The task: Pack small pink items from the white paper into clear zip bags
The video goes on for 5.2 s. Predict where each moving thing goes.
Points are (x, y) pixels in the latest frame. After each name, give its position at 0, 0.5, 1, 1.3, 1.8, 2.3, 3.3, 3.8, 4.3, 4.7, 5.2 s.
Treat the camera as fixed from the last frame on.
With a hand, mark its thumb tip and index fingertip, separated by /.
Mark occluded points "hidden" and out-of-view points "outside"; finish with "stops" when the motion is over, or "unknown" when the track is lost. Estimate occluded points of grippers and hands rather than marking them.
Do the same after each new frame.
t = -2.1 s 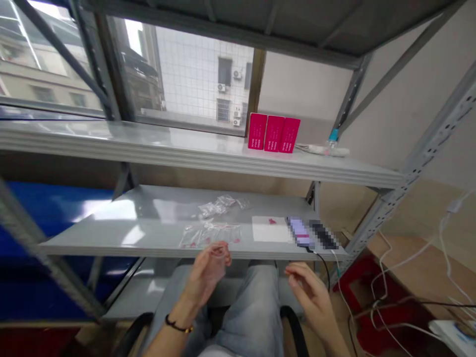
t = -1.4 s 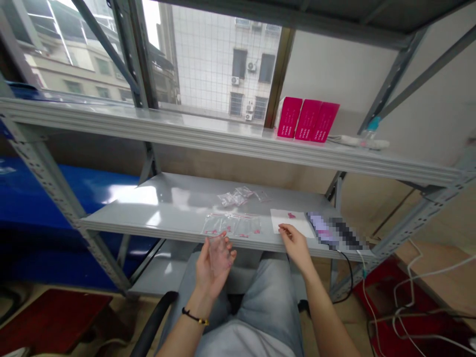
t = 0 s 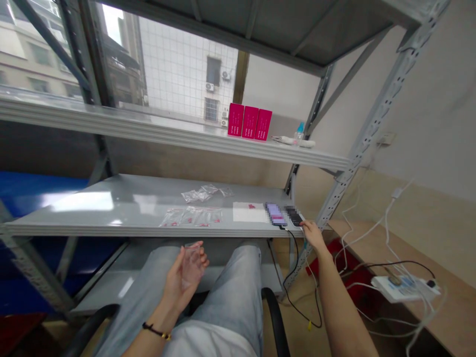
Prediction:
clear zip bag: (192, 265) (199, 239) (194, 246) (196, 247) (195, 247) (191, 246) (190, 246) (189, 245) (190, 247) (191, 242) (187, 259)
left hand: (188, 247)/(199, 243) (194, 229)/(204, 228) (190, 232)/(200, 231) (192, 236)/(202, 234) (191, 234)/(200, 233) (187, 235)/(196, 232) (186, 235)/(196, 232) (183, 234)/(195, 231) (185, 234)/(196, 231) (186, 231)/(197, 228) (185, 241)/(203, 240)
right hand: (305, 226)/(299, 225) (294, 221)/(291, 221) (291, 220)/(292, 213) (294, 217)/(294, 214) (295, 217)/(293, 214) (299, 219)/(295, 217) (302, 223)/(299, 215) (301, 223)/(299, 214) (289, 218)/(294, 210) (287, 216)/(293, 208) (235, 235)/(227, 225)

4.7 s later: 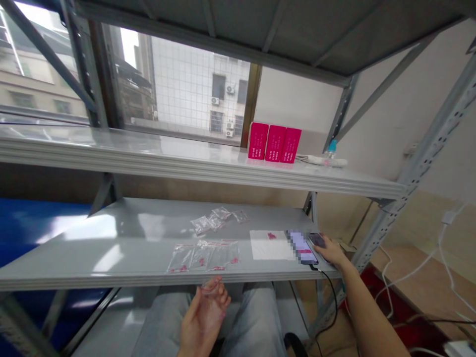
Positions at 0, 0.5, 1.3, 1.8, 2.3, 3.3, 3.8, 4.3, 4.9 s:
clear zip bag: (210, 304) (210, 352) (219, 267) (219, 271) (218, 286) hidden hidden (247, 302) (228, 267)
left hand: (203, 288)/(216, 279) (206, 320)/(229, 310) (214, 260)/(222, 254) (211, 261)/(225, 255) (211, 270)/(226, 263) unknown
right hand: (315, 245)/(321, 234) (274, 305)/(261, 285) (276, 232)/(271, 231) (275, 235)/(272, 237) (275, 235)/(274, 238) (257, 291)/(250, 289) (261, 307)/(254, 297) (262, 297)/(252, 291) (278, 238)/(274, 237)

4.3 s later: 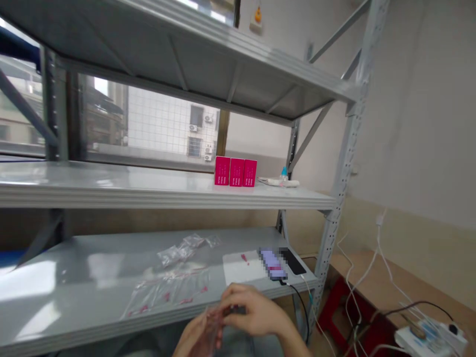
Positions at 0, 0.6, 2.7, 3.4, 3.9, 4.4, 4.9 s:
clear zip bag: (211, 330) (193, 297) outside outside outside (94, 310) (114, 304)
left hand: (206, 316)/(218, 311) (188, 274)/(207, 270) unknown
right hand: (226, 320)/(216, 317) (250, 262)/(247, 261) outside outside (215, 335)/(223, 355) (232, 332)/(238, 344) (230, 331)/(236, 349)

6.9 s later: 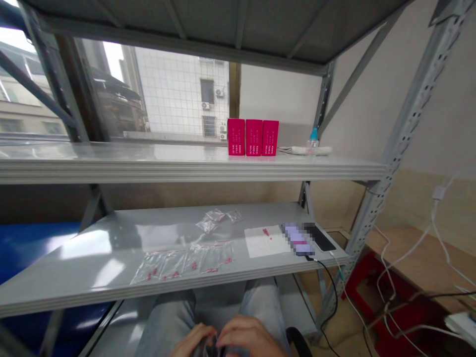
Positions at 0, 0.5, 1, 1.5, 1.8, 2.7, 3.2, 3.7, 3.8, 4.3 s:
clear zip bag: (210, 346) (245, 241) (254, 239) (254, 239) (254, 239) (252, 238) (252, 239) (251, 241) stops
right hand: (232, 336)/(223, 327) (270, 234)/(268, 232) (270, 235)/(269, 234) (270, 233)/(269, 235) (270, 231)/(268, 234) (267, 231)/(268, 233) (267, 231)/(266, 233) (269, 228)/(267, 229) (268, 223)/(265, 224) (264, 219)/(260, 221)

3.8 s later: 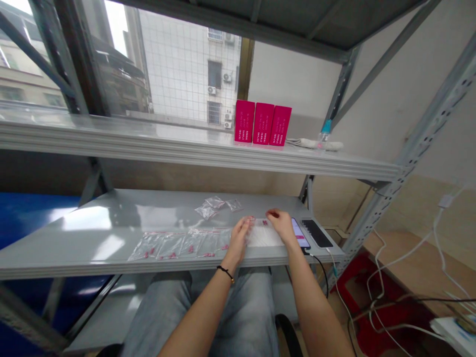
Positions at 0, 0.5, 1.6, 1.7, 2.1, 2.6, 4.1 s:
clear zip bag: (250, 230) (248, 232) (195, 333) (197, 333) (199, 343) (171, 302) (142, 248)
left hand: (249, 221)/(253, 219) (248, 222)/(253, 220) (193, 318)/(193, 329) (194, 316)/(194, 329) (201, 322)/(200, 335) (172, 274)/(170, 284) (191, 328)/(204, 317)
right hand: (267, 215)/(264, 215) (265, 210)/(260, 211) (207, 320)/(212, 329) (207, 318)/(213, 327) (201, 324)/(206, 335) (239, 286)/(241, 297) (210, 340)/(195, 336)

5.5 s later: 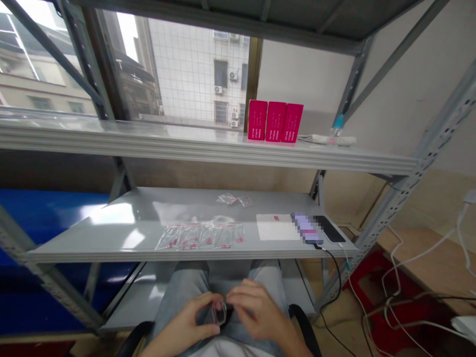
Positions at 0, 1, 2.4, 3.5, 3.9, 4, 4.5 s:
clear zip bag: (219, 313) (266, 219) (262, 225) (264, 226) (264, 234) (258, 249) (215, 325)
left hand: (217, 328)/(222, 300) (273, 217)/(269, 212) (267, 216)/(269, 216) (264, 216)/(268, 218) (261, 227)/(269, 227) (257, 244)/(266, 244) (213, 307)/(214, 322)
right hand: (239, 305)/(227, 304) (276, 218)/(273, 219) (280, 211)/(276, 210) (271, 208)/(268, 209) (269, 234)/(265, 235) (264, 251)/(261, 254) (223, 312)/(224, 313)

